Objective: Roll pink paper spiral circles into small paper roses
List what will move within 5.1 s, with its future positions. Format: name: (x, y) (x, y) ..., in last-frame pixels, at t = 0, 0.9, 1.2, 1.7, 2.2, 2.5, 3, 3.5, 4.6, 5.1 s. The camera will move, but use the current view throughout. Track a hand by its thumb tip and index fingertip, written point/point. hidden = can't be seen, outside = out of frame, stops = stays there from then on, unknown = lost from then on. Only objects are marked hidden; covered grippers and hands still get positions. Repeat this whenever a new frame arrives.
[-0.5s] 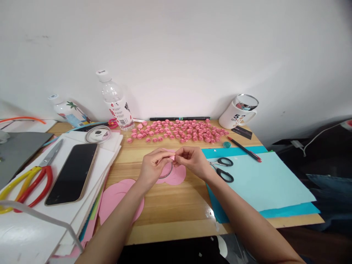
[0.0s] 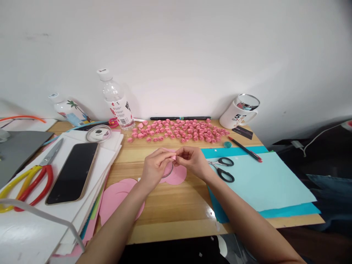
small pink paper rose: (173, 157) (173, 157) (164, 149) (170, 154) (171, 154) (172, 155) (171, 157) (169, 153) stops
left hand: (173, 158)/(178, 158) (172, 158)/(176, 157) (164, 149)/(163, 145) (168, 155)/(170, 151) (171, 155)/(172, 153) (171, 156)/(173, 153) (172, 160)/(173, 160) (172, 156)/(171, 151) (172, 156)/(170, 152) (170, 154)/(168, 151)
right hand: (172, 159)/(174, 159) (174, 157)/(175, 159) (183, 149)/(188, 163) (175, 158)/(173, 154) (176, 158)/(171, 158) (177, 158)/(172, 158) (175, 158)/(172, 159) (171, 157)/(170, 154) (173, 153)/(171, 150) (171, 157)/(171, 152)

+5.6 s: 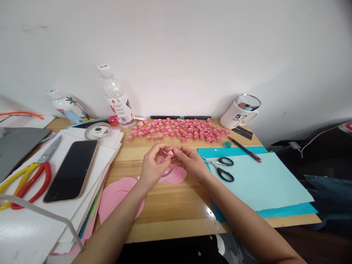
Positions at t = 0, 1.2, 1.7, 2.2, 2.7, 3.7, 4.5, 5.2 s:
thin tape roll: (164, 166) (164, 166) (164, 165) (165, 166) (164, 166) (148, 158) (131, 160) (131, 160)
pink paper spiral: (175, 173) (175, 173) (175, 173) (175, 173) (175, 173) (175, 173) (176, 168) (174, 151)
left hand: (172, 155)/(171, 149) (171, 155)/(169, 147) (174, 156)/(172, 149) (171, 154)/(171, 150) (170, 157)/(173, 151) (161, 160)/(164, 145) (166, 150)/(169, 155) (174, 154)/(173, 152)
right hand: (174, 150)/(172, 153) (172, 155)/(171, 151) (174, 153)/(172, 151) (180, 155)/(169, 154) (171, 155)/(172, 152) (178, 166)/(177, 158) (178, 166)/(182, 157) (182, 155)/(178, 147)

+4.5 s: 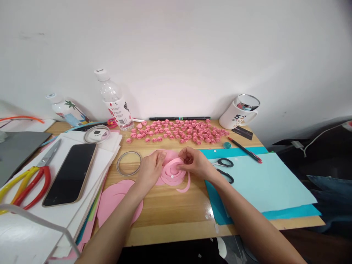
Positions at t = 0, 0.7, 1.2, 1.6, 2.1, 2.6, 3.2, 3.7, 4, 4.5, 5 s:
pink paper spiral: (174, 171) (171, 154) (173, 160) (172, 158) (173, 169) (170, 170) (172, 174) stops
left hand: (165, 153)/(168, 157) (172, 156)/(171, 154) (172, 157)/(169, 155) (170, 155)/(170, 154) (173, 159)/(173, 162) (171, 155)/(174, 157) (173, 159)/(170, 161) (177, 161)/(172, 163) (174, 161)/(172, 163) stops
right hand: (176, 169)/(180, 159) (179, 158)/(177, 149) (179, 158)/(179, 152) (179, 162)/(182, 136) (177, 163)/(175, 157) (175, 166)/(175, 158) (177, 161)/(174, 161) (175, 166)/(173, 163) (174, 164)/(172, 164) (175, 158)/(173, 161) (175, 159)/(173, 159)

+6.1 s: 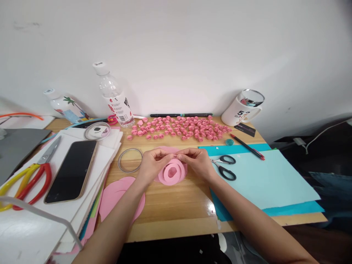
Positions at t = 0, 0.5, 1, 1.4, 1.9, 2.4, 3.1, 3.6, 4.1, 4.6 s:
right hand: (177, 157)/(177, 156) (180, 155)/(179, 150) (180, 155)/(179, 148) (180, 154)/(179, 148) (180, 154)/(180, 149) (179, 155)/(181, 148) (179, 155)/(179, 148) stops

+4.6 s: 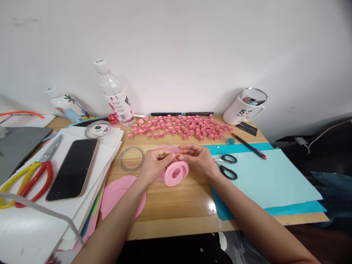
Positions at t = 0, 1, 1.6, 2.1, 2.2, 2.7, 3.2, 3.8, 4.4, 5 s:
right hand: (180, 159)/(180, 149) (180, 161)/(184, 156) (179, 160)/(183, 157) (181, 155)/(181, 154) (181, 155)/(180, 153) (182, 153)/(181, 149) (181, 156)/(184, 153) (182, 155)/(182, 149) (182, 154)/(184, 152) (183, 154)/(185, 151)

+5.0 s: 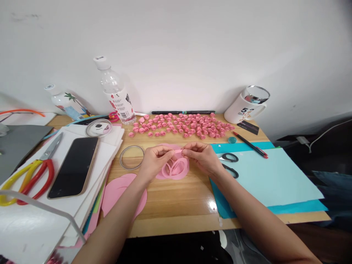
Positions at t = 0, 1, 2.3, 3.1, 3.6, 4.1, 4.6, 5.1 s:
pink paper spiral: (177, 165) (175, 164) (174, 161) (173, 160) (173, 161) (178, 156) (174, 156) (172, 151)
left hand: (177, 153)/(177, 155) (176, 152)/(175, 154) (175, 151)/(175, 156) (177, 151)/(175, 156) (176, 151)/(175, 156) (173, 149)/(173, 148) (172, 148)/(172, 146) (171, 147)/(172, 143)
right hand: (184, 152)/(186, 149) (184, 152)/(186, 149) (187, 148)/(187, 146) (188, 147)/(189, 146) (188, 147)/(189, 144) (189, 145)/(189, 144) (190, 145)/(191, 143) (191, 142)/(192, 141)

